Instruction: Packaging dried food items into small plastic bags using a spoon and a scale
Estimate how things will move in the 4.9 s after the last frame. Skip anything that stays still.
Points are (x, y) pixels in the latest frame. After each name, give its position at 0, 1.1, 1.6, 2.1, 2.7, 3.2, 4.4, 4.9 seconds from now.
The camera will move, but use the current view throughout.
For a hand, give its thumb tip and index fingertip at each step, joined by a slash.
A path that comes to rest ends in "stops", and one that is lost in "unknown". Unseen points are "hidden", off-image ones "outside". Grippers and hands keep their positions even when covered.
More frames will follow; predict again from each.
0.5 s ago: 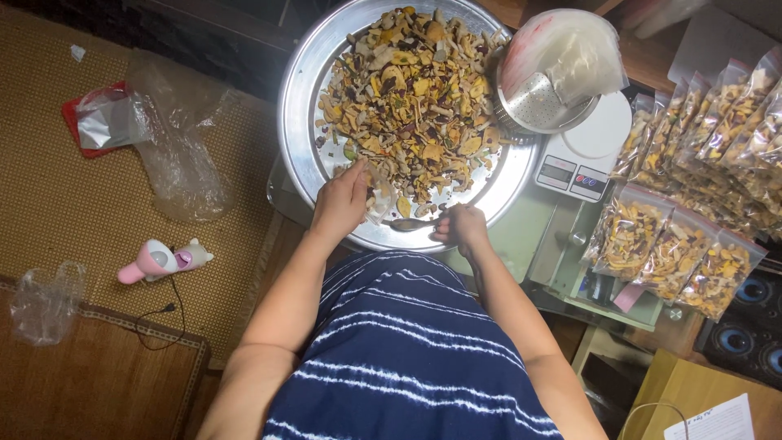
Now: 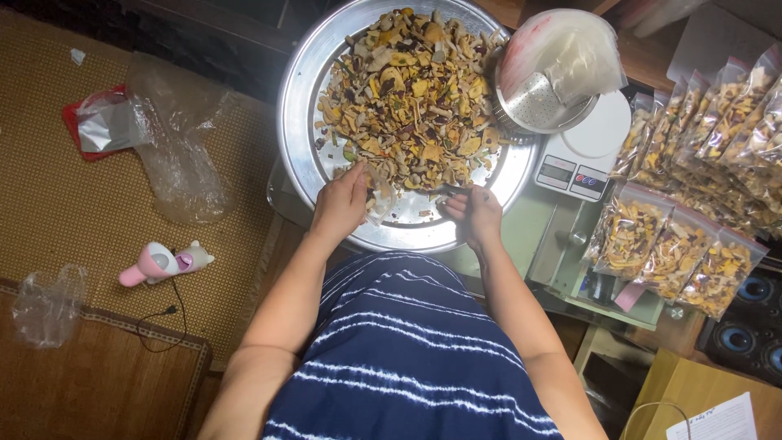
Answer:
metal spoon: (445, 189) (436, 182) (529, 169) (509, 166) (471, 180) (461, 187) (493, 193) (454, 197)
right hand: (479, 187)/(470, 187) (471, 191)/(460, 184) (537, 182)/(540, 170) (514, 179)/(520, 169) (498, 190)/(492, 183) (498, 199)/(488, 189) (525, 193)/(522, 187) (512, 192)/(505, 185)

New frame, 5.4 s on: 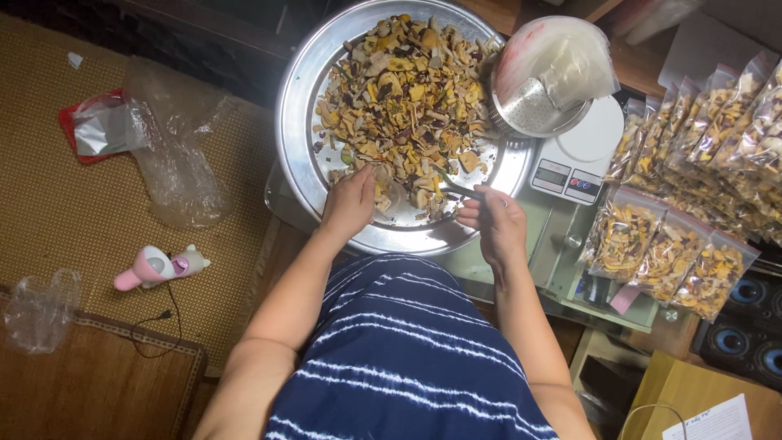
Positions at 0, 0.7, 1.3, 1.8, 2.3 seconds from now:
metal spoon: (457, 188) (436, 177) (411, 217) hidden hidden
small clear zip bag: (386, 192) (363, 184) (364, 199) (391, 244) (431, 208)
left hand: (371, 181)/(371, 169) (340, 168)/(345, 154) (349, 173)/(366, 168) (402, 216)/(424, 216) (420, 219)/(424, 194)
right hand: (489, 194)/(479, 187) (466, 203)/(457, 189) (435, 229)/(436, 218) (411, 242)/(413, 223) (451, 198)/(449, 201)

